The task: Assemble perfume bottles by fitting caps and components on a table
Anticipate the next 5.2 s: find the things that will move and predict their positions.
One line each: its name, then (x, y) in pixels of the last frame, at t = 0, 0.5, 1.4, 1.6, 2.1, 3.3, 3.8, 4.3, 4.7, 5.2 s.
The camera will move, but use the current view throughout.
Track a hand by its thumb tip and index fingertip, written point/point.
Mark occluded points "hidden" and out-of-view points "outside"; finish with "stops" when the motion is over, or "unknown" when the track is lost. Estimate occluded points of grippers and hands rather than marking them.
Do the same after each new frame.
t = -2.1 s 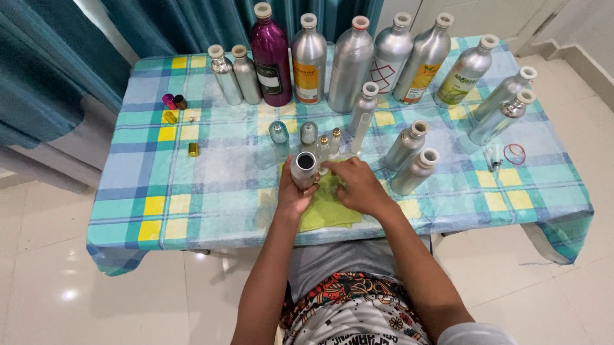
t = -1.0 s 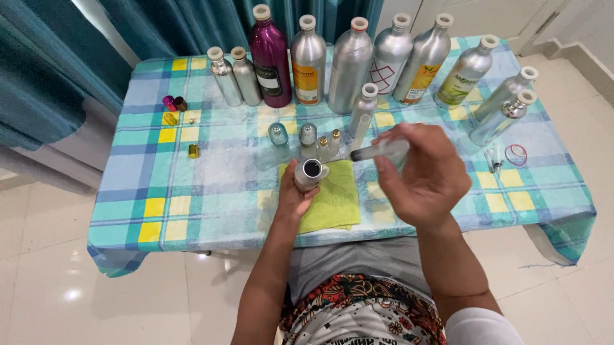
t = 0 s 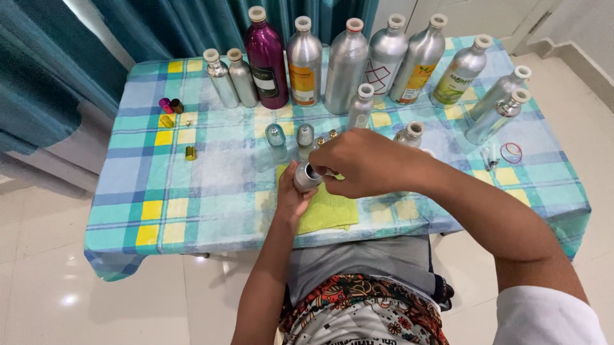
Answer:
clear plastic syringe with needle: (321, 172) (327, 166) (322, 157) (326, 161) (329, 166) (400, 53) (399, 59) (341, 186) hidden hidden
left hand: (295, 160)/(304, 169) (297, 162)/(305, 169) (296, 159)/(305, 167) (300, 161)/(308, 168) (298, 160)/(308, 169) (296, 163)/(305, 170) (295, 163)/(307, 168) (276, 156)/(301, 168) (281, 158)/(306, 170) (284, 159)/(307, 170)
right hand: (329, 180)/(329, 175) (336, 172)/(333, 169) (327, 162)/(345, 150) (327, 165)/(343, 152) (335, 171)/(333, 166) (420, 10)/(401, 61) (407, 36)/(406, 60) (329, 183)/(334, 182) (319, 182)/(323, 159) (319, 179)/(320, 171)

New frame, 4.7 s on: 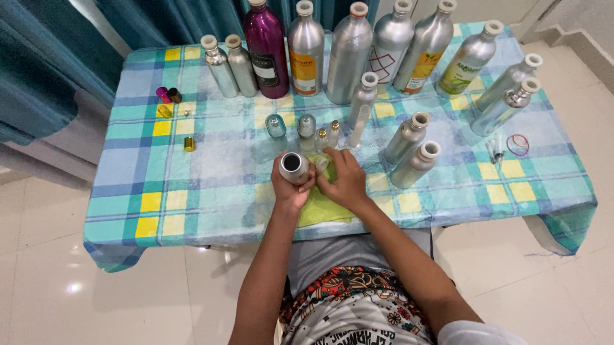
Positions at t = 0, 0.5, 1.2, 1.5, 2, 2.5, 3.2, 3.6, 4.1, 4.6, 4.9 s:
white plastic bottle cap: (322, 163) (323, 166) (310, 154) (312, 154) (299, 152) stops
left hand: (281, 149)/(307, 162) (283, 150)/(307, 162) (293, 151)/(303, 157) (295, 151)/(304, 157) (286, 155)/(296, 157) (277, 168)/(294, 153) (289, 152)/(298, 156) (284, 154)/(297, 150) (283, 155)/(297, 151) (287, 151)/(300, 153) (278, 158)/(293, 152)
right hand: (319, 175)/(324, 151) (320, 171)/(321, 163) (312, 159)/(301, 139) (304, 169)/(305, 142) (284, 170)/(306, 135) (283, 168)/(294, 134) (287, 163)/(314, 133) (288, 162)/(306, 126) (288, 162)/(310, 136) (286, 167)/(305, 143) (285, 162)/(310, 125)

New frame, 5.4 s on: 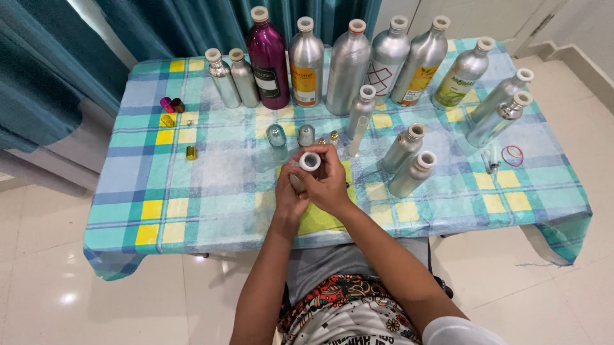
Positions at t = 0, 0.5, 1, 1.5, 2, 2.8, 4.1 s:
small silver aluminium bottle: (300, 177) (300, 176) (303, 177) (304, 177) (302, 179) (299, 177) (412, 114)
white plastic bottle cap: (310, 161) (307, 167) (314, 166) (317, 167) (309, 173) (303, 170) (413, 85)
right hand: (293, 168)/(309, 152) (297, 176)/(304, 152) (298, 170)/(318, 157) (300, 174)/(319, 157) (300, 180)/(306, 160) (296, 180)/(303, 157) (396, 90)/(413, 81)

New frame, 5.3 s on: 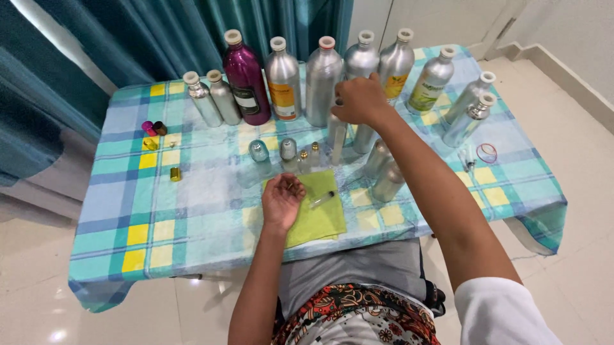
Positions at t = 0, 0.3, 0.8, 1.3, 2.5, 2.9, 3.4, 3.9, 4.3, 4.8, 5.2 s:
small silver aluminium bottle: (337, 127) (333, 99) (285, 176) (285, 190) stops
white plastic bottle cap: (340, 101) (331, 79) (287, 148) (288, 173) (280, 176) (286, 176) (286, 174) (288, 175) (287, 173) (289, 175) (303, 165)
left hand: (278, 177)/(290, 175) (279, 176)/(290, 177) (267, 172)/(284, 171) (267, 176)/(282, 175) (265, 178)/(284, 177) (270, 177)/(281, 180) (270, 176)/(279, 183) (272, 176)/(281, 183) (271, 175)/(280, 181) (271, 179)/(281, 182) (266, 176)/(279, 183)
right hand: (334, 108)/(340, 98) (328, 86)/(334, 76) (284, 161)/(280, 142) (273, 176)/(293, 168) (271, 187)/(275, 152) (279, 186)/(302, 131) (276, 185)/(291, 137) (278, 187)/(290, 141) (284, 182)/(280, 159) (280, 184)/(284, 151) (302, 171)/(298, 153)

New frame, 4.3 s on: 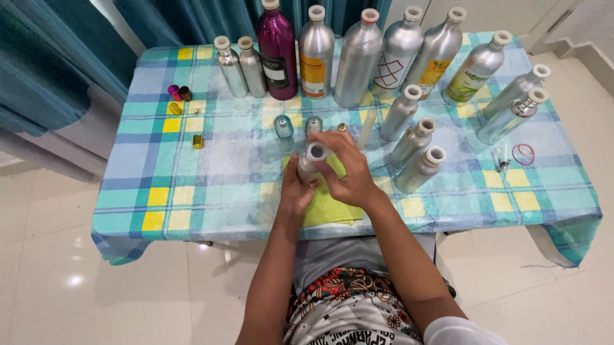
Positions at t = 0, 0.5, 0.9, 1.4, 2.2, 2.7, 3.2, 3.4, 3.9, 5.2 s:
clear plastic syringe with needle: (343, 184) (343, 184) (343, 184) (343, 184) (402, 133) (349, 136) (326, 160) (322, 170) (322, 165) (325, 154)
white plastic bottle cap: (317, 151) (318, 153) (332, 146) (329, 172) stops
right hand: (313, 161)/(312, 135) (309, 162)/(318, 128) (331, 151)/(329, 132) (351, 176)/(341, 167) (380, 144)/(433, 101) (342, 145)/(340, 105) (321, 164)/(314, 155) (323, 175)/(318, 175) (330, 174)/(328, 170) (328, 160)/(339, 149)

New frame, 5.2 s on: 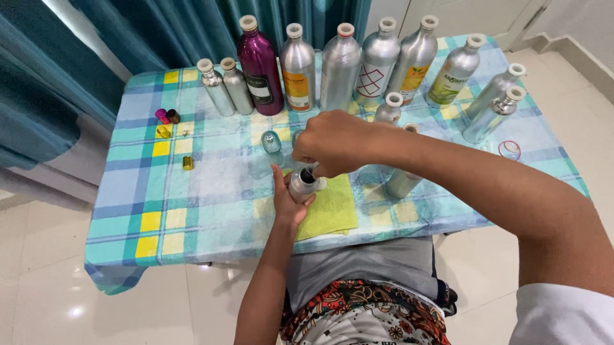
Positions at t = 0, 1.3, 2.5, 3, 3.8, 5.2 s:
clear plastic syringe with needle: (311, 168) (418, 46) (390, 101) (323, 200) hidden hidden
white plastic bottle cap: (321, 183) (321, 183) (321, 183) (321, 183) (323, 181) (300, 174)
left hand: (272, 166)/(297, 179) (273, 167)/(295, 177) (266, 165)/(288, 180) (269, 166)/(293, 177) (288, 164)/(301, 175) (284, 165)/(293, 173)
right hand: (315, 173)/(324, 162) outside/(410, 55) (400, 71)/(387, 106) (314, 207)/(316, 192) (315, 190)/(318, 174) (301, 181)/(294, 163)

